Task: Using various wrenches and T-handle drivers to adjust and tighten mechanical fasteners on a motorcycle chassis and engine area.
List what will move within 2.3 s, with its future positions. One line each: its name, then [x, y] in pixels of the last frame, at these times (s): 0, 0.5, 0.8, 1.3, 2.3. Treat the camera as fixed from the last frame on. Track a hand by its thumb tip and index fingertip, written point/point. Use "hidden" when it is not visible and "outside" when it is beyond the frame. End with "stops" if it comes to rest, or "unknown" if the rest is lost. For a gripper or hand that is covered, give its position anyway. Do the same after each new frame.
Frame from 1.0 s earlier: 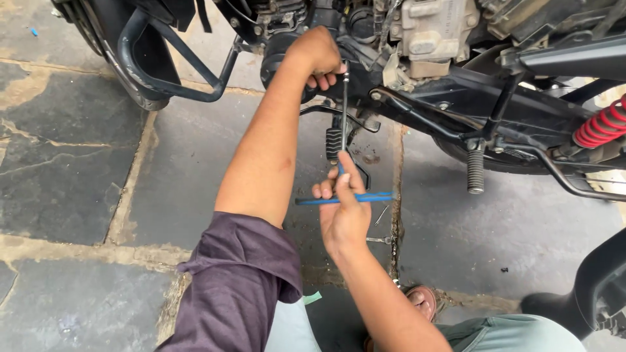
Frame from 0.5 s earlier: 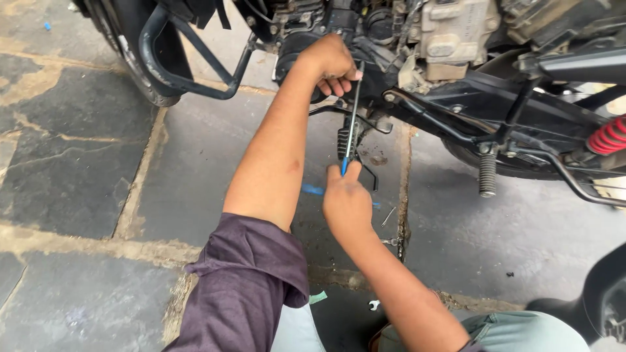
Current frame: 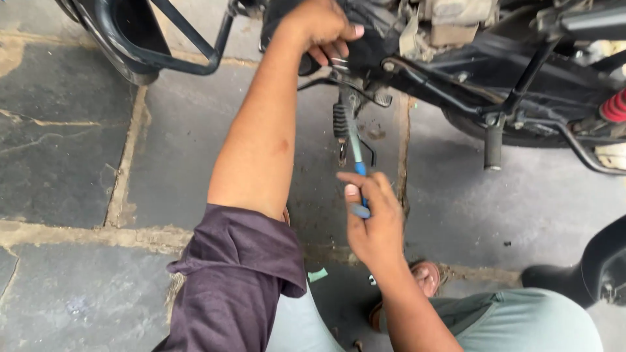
blue T-handle socket wrench: [358, 159] [372, 158] [365, 165] [380, 169] [355, 195]
left hand: [359, 36]/[347, 45] [345, 29]/[335, 36] [335, 20]/[322, 18] [340, 32]/[326, 9] [336, 32]/[319, 10]
right hand: [354, 184]/[350, 178] [382, 179]/[375, 169] [361, 187]/[356, 178] [375, 188]/[369, 181] [353, 205]/[351, 200]

